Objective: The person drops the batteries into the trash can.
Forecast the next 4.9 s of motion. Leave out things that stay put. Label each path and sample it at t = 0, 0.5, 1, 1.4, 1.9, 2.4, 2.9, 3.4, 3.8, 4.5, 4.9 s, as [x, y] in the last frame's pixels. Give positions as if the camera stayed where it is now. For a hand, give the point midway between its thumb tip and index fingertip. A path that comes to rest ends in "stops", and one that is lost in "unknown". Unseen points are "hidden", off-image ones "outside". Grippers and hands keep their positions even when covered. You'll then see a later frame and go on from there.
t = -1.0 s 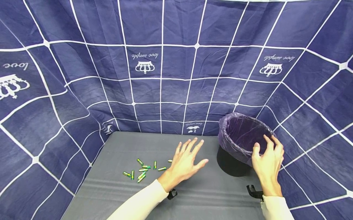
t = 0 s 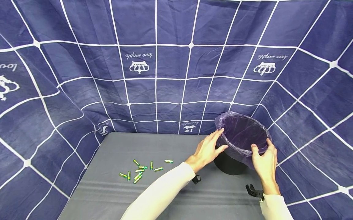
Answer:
black trash can with purple liner: [240, 144] [233, 143] [225, 145] [218, 148] [211, 152] [205, 155] [204, 154] stops
left hand: [225, 138] [218, 140] [207, 141] [201, 143] [193, 147] [187, 153] [187, 153] [184, 156] [171, 159] [167, 161] [169, 164]
right hand: [264, 143] [256, 142] [247, 144] [241, 146] [235, 149] [229, 151] [228, 149] [220, 138] [217, 139] stops

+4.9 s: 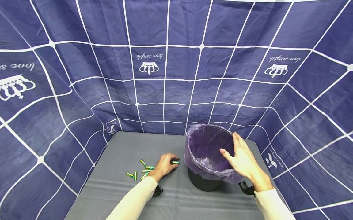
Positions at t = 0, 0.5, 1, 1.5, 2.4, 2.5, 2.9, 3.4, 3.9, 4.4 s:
green and gold battery: [175, 162] [175, 164] [174, 152] [175, 141] [198, 124] [201, 124] [210, 125] [202, 158] [201, 161] [201, 161]
left hand: [176, 165] [173, 166] [171, 154] [173, 142] [197, 124] [201, 124] [211, 125] [204, 126] [188, 132] [177, 143]

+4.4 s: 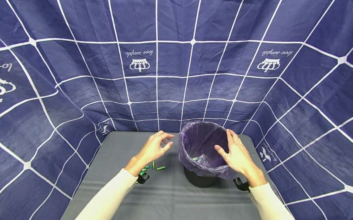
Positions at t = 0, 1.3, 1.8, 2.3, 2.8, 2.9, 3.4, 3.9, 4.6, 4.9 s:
green and gold battery: [161, 168] [161, 169] [162, 170] [161, 170] [160, 160] [160, 158] [163, 142] [175, 127] [198, 122] [204, 122]
left hand: [171, 142] [161, 172] [161, 173] [159, 174] [157, 164] [157, 161] [160, 143] [174, 128] [198, 123] [205, 124]

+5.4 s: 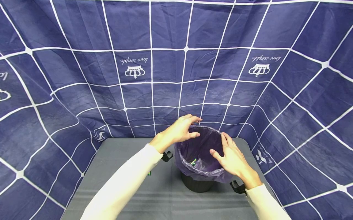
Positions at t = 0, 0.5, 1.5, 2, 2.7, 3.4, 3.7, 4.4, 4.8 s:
green and gold battery: [149, 173] [149, 173] [149, 173] [149, 173] [149, 173] [149, 171] [149, 171] [154, 164] [158, 155]
left hand: [199, 128] [184, 131] [159, 149] [154, 164] [149, 174] [148, 174] [148, 174] [153, 166] [156, 156]

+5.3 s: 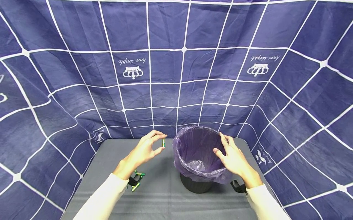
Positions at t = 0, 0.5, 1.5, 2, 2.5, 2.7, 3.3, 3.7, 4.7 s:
green and gold battery: [164, 142] [176, 132] [199, 125] [196, 146] hidden hidden hidden hidden hidden
left hand: [163, 143] [175, 133] [200, 125] [201, 127] [193, 129] [190, 130] [175, 134] [165, 138] [143, 152]

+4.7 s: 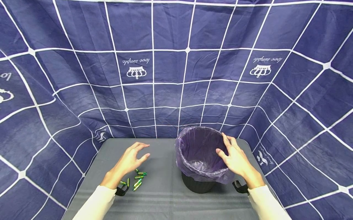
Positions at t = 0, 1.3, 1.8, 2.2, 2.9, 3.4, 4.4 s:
green and gold battery: [123, 183] [123, 183] [122, 182] [123, 183] [125, 178] [132, 167] [160, 141]
left hand: [146, 152] [121, 183] [120, 187] [120, 187] [121, 181] [129, 170] [158, 143]

